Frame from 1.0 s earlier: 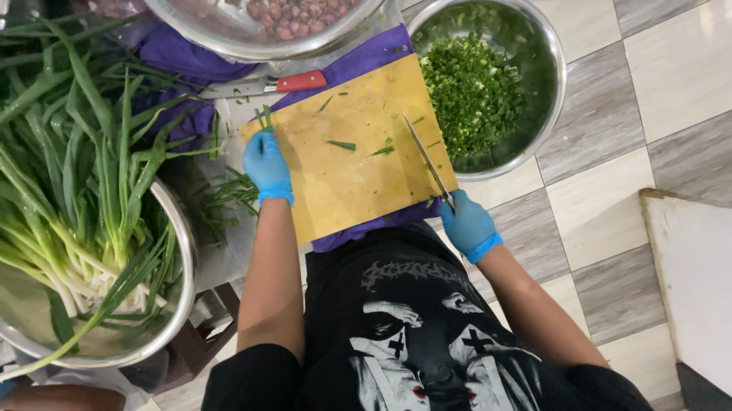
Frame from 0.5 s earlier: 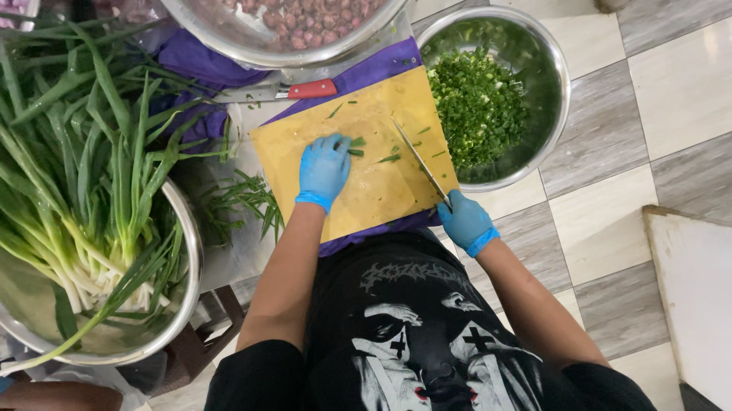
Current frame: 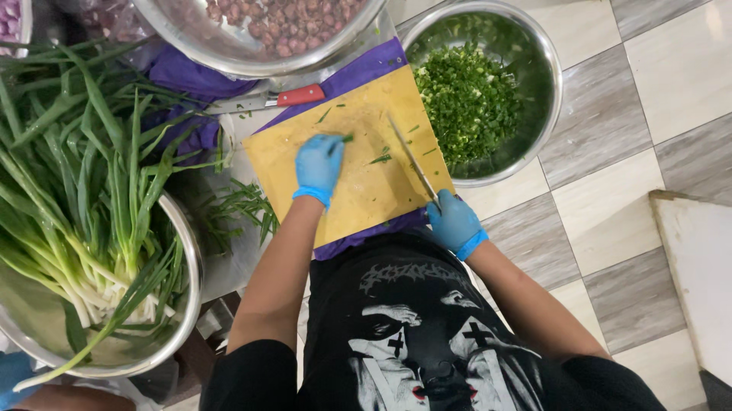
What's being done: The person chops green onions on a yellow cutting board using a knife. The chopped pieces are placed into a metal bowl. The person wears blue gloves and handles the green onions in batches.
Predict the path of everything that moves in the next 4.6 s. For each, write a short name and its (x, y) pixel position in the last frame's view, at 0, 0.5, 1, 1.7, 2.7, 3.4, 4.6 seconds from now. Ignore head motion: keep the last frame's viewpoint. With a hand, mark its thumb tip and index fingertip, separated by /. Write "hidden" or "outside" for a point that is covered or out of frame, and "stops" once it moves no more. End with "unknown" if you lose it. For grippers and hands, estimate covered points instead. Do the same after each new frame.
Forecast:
large kitchen knife: (416, 163) (436, 162) (425, 143) (408, 110) (389, 103) (436, 137) (415, 147)
small handful of green onion leaves: (345, 138) (409, 131) (408, 132) (412, 134) (409, 133) hidden hidden
left hand: (343, 144)/(341, 138) (400, 141)/(401, 137) (393, 143)/(397, 140) (399, 141)/(396, 140) (397, 140)/(391, 141) (361, 144)/(358, 145) (359, 209)/(354, 177)
right hand: (429, 205)/(439, 203) (447, 194)/(458, 196) (428, 167)/(443, 170) (423, 163)/(437, 164) (415, 162)/(427, 163) (436, 167)/(442, 170) (429, 182)/(437, 190)

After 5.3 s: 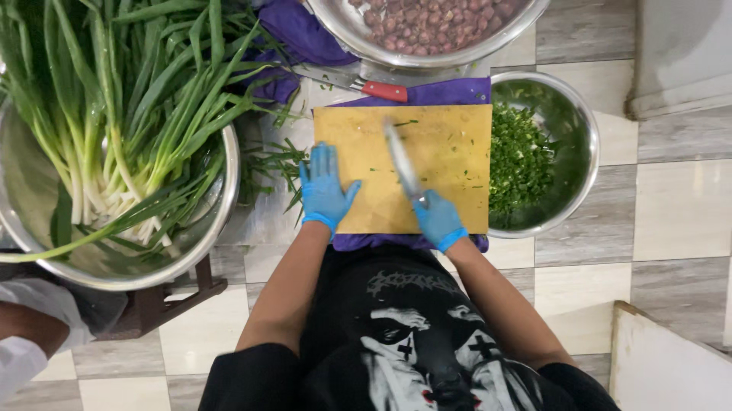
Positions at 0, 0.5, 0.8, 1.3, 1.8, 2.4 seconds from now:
large kitchen knife: (404, 166) (429, 213) (476, 180) (464, 161) (463, 164) (458, 166)
bunch of whole green onions: hidden hidden (41, 122) (77, 113) (63, 93) (9, 81)
left hand: (360, 184)/(331, 147) (342, 161)/(309, 131) (311, 190)/(310, 168) (25, 183)/(56, 163) (13, 168)/(45, 158) outside
right hand: (416, 201)/(424, 201) (442, 238)/(457, 239) (464, 210)/(482, 219) (452, 190)/(471, 200) (455, 195)/(468, 206) (448, 192)/(467, 201)

